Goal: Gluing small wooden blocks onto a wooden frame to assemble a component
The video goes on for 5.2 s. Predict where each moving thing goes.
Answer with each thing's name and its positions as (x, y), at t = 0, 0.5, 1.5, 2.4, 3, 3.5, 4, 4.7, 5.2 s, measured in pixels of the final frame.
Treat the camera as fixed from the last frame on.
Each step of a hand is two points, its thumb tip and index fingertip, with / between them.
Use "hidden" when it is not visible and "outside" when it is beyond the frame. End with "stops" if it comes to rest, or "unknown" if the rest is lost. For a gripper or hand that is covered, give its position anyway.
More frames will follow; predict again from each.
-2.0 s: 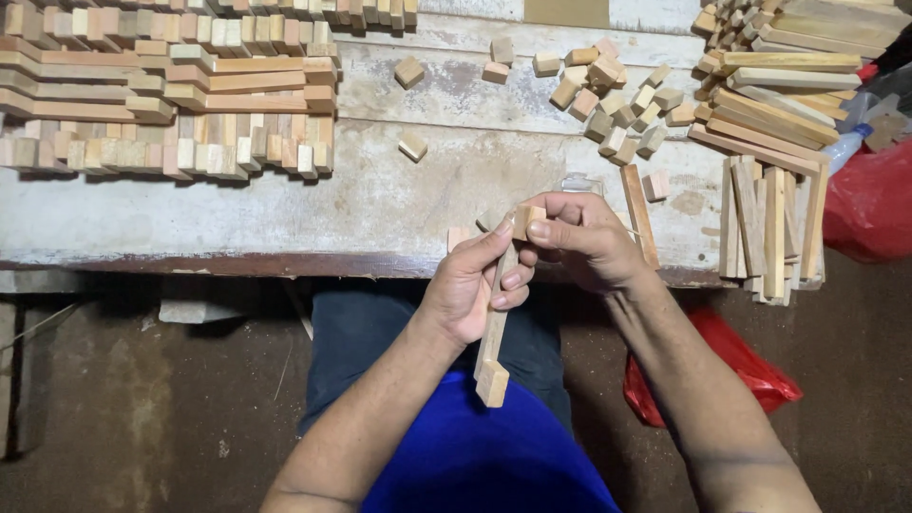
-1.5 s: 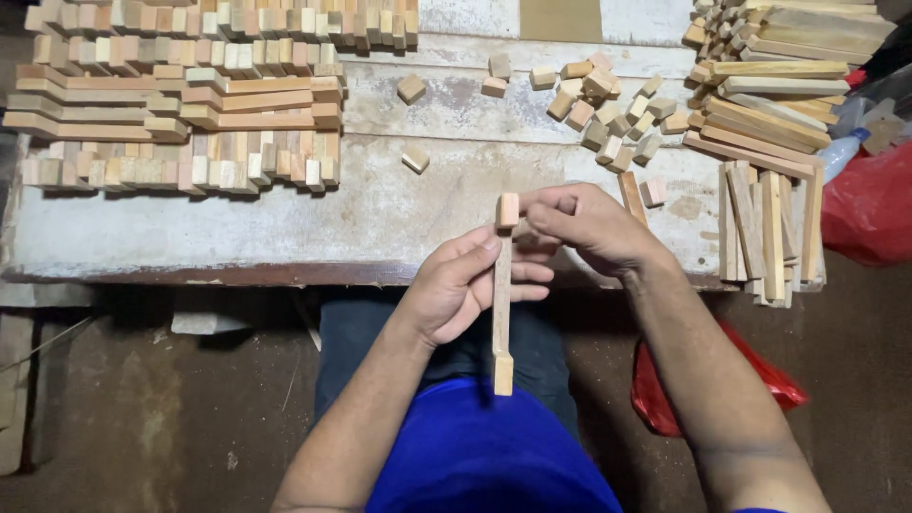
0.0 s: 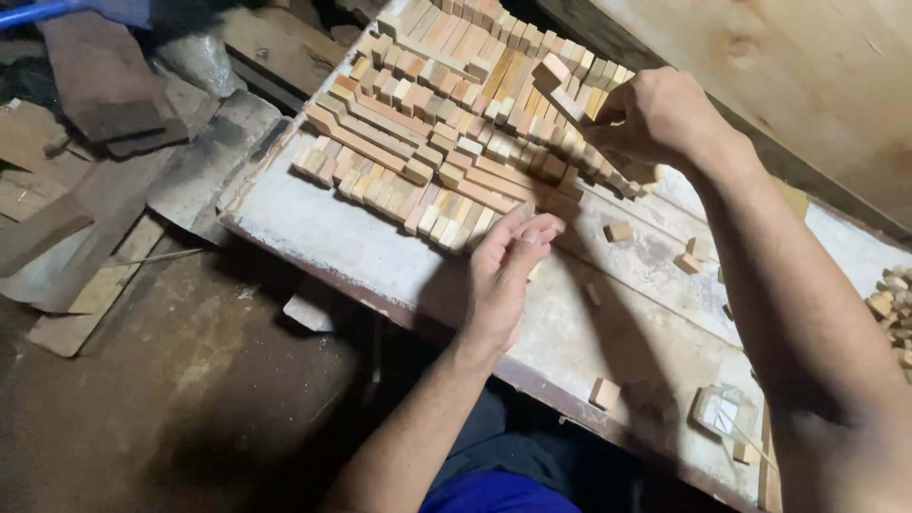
wooden stick with a block at each end: (587, 125) (476, 19) (443, 36) (629, 106) hidden hidden hidden hidden hidden
pale wooden stick: outside outside outside outside outside outside outside (705, 458) (666, 437)
left hand: (535, 233)/(533, 208) (485, 161)/(484, 144) (466, 134)/(459, 121) (752, 341)/(738, 302) (834, 446)/(807, 406) (841, 445)/(817, 407) (832, 436)/(812, 399) (737, 445)/(727, 427) (678, 413)/(686, 411)
right hand: (590, 128)/(609, 133) (468, 27)/(495, 31) (454, 26)/(464, 29) (791, 349)/(783, 331) (856, 500)/(854, 495) outside outside (798, 471)/(808, 445) (763, 452)/(761, 447)

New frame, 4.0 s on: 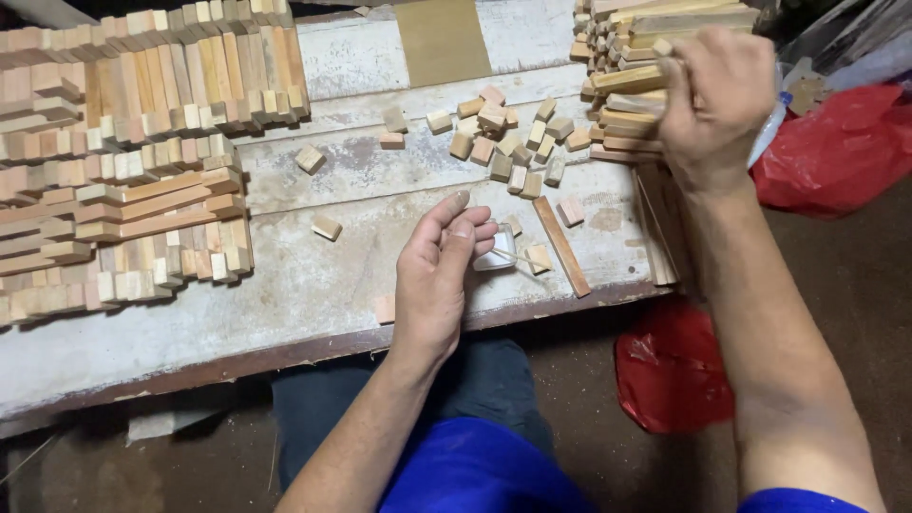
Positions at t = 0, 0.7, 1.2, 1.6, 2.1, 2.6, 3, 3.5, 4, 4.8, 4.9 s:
pale wooden stick: (670, 54) (435, 306) (419, 307) (432, 315) (441, 321) (442, 324) (422, 278) (418, 275) (418, 274) (424, 282) (422, 282)
thin glue applicator stick: (519, 259) (519, 259) (505, 251) (502, 258) (494, 261) (488, 263) (463, 340) (459, 366) (464, 363) (512, 250) (510, 251)
left hand: (466, 224)/(465, 197) (436, 282)/(446, 267) (404, 286)/(426, 274) (422, 288)/(444, 274) (431, 298)/(452, 281) (432, 303)/(455, 288) (398, 254)/(428, 239) (391, 252)/(420, 234) (391, 252)/(420, 234) (404, 251)/(433, 240) (403, 251)/(431, 242)
right hand: (666, 58)/(668, 58) (522, 258)/(519, 230) (511, 258)/(511, 254) (528, 269)/(524, 275) (520, 269)/(519, 274) (511, 265)/(507, 268) (485, 339)/(481, 334) (478, 372)/(476, 360) (483, 371)/(479, 356) (525, 254)/(527, 246) (523, 229)/(528, 215)

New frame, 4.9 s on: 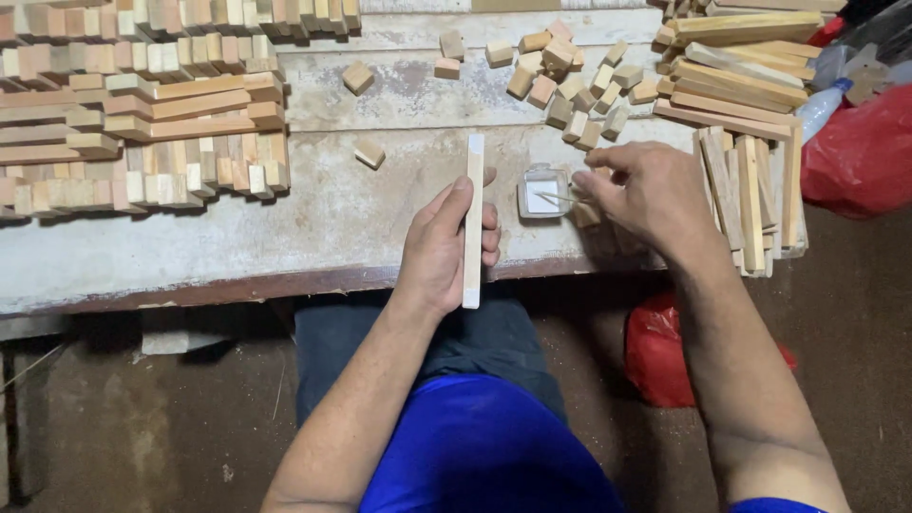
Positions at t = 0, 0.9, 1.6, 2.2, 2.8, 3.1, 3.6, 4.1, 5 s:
pale wooden stick: (473, 221) (477, 270) (484, 311) (495, 325) (485, 319) (487, 308) (484, 308) (480, 310) (477, 237)
small wooden block: hidden (544, 205) (534, 233) (524, 223) (497, 218) (488, 210) (484, 211) (481, 215) (563, 158)
left hand: (468, 182)/(493, 177) (488, 205)/(512, 201) (517, 241)/(532, 254) (504, 235)/(536, 247) (483, 233)/(512, 229) (469, 227)/(504, 220) (470, 230)/(500, 222) (470, 231)/(493, 239) (500, 260)/(471, 212)
right hand: (586, 177)/(592, 164) (560, 203)/(557, 201) (537, 235)/(523, 210) (531, 229)/(514, 234) (491, 222)/(494, 240) (477, 211)/(488, 228) (475, 212)/(487, 228) (470, 219)/(486, 236) (553, 149)/(559, 186)

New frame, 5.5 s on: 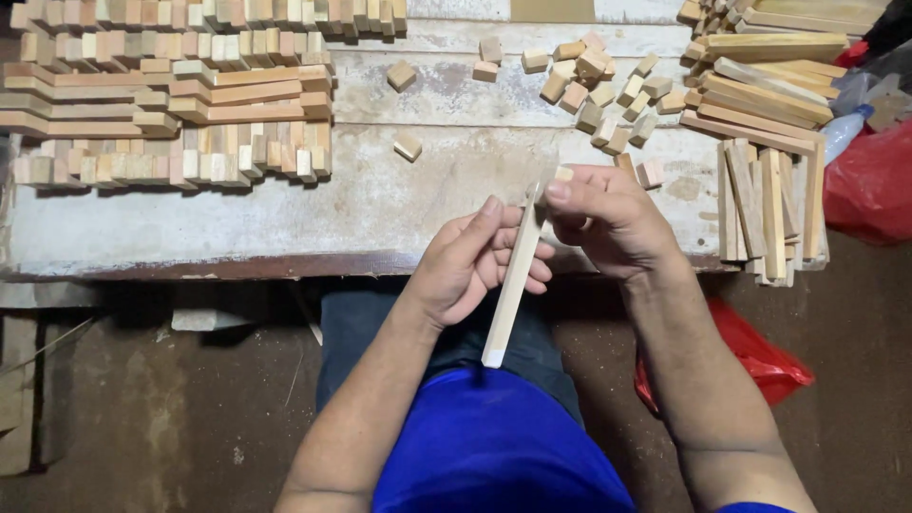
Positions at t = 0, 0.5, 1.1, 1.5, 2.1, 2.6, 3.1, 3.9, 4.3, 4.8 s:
pale wooden stick: (516, 278) (497, 279) (508, 291) (512, 294) (472, 212) (447, 225) (459, 239) (483, 263) (490, 283) (489, 283)
small wooden block: (556, 187) (518, 196) (539, 214) (540, 211) (560, 167) (500, 292) (467, 316) (486, 341) (486, 365) (490, 361)
small wooden block: (614, 108) (614, 108) (614, 108) (614, 108) (614, 108) (614, 108) (609, 83) (541, 157) (517, 209) (509, 219)
left hand: (496, 203)/(541, 220) (498, 204)/(532, 219) (519, 223)/(541, 232) (522, 224)/(541, 234) (473, 217)/(470, 181) (441, 197)/(440, 179) (455, 193)/(469, 174) (482, 197)/(506, 200) (502, 211)/(519, 232) (509, 217)/(520, 235)
right hand: (545, 185)/(557, 206) (519, 227)/(507, 202) (541, 220)/(527, 216) (538, 216)/(530, 219) (575, 160)/(547, 184) (617, 142)/(629, 120) (619, 103)/(598, 70) (561, 180)/(555, 163) (542, 225)/(534, 202) (532, 235)/(527, 212)

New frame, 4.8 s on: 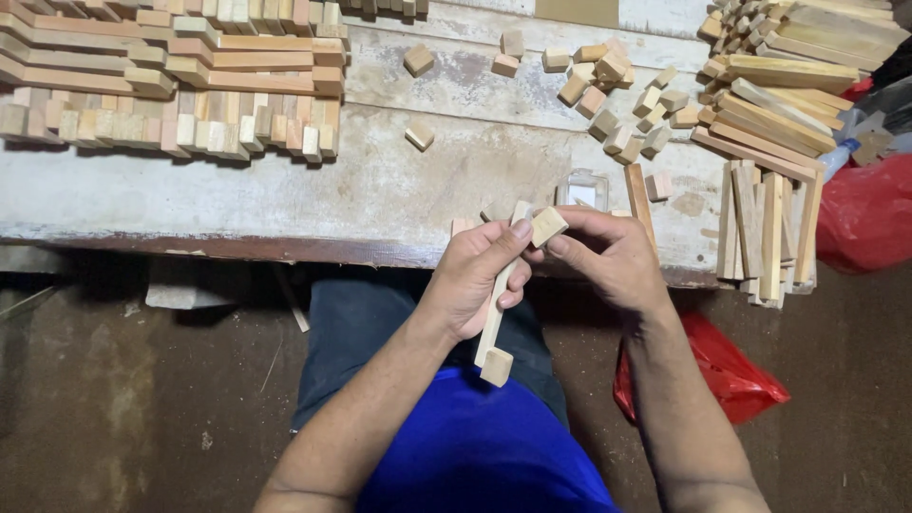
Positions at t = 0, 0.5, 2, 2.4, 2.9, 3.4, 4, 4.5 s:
pale wooden stick: (500, 286) (507, 296) (507, 311) stops
small wooden block: (496, 366) (494, 381) (488, 392) (500, 394) stops
left hand: (528, 221)/(535, 240) (526, 219)/(544, 245) (536, 236)/(554, 252) (537, 232)/(554, 248) (529, 228)/(540, 247) (529, 230)/(546, 247) stops
right hand: (548, 241)/(543, 217) (570, 225)/(563, 208) (565, 242)/(538, 229) (563, 225)/(539, 225) (556, 221)/(531, 226) (543, 222)/(538, 235) (547, 220)/(530, 225) (550, 216)/(534, 226)

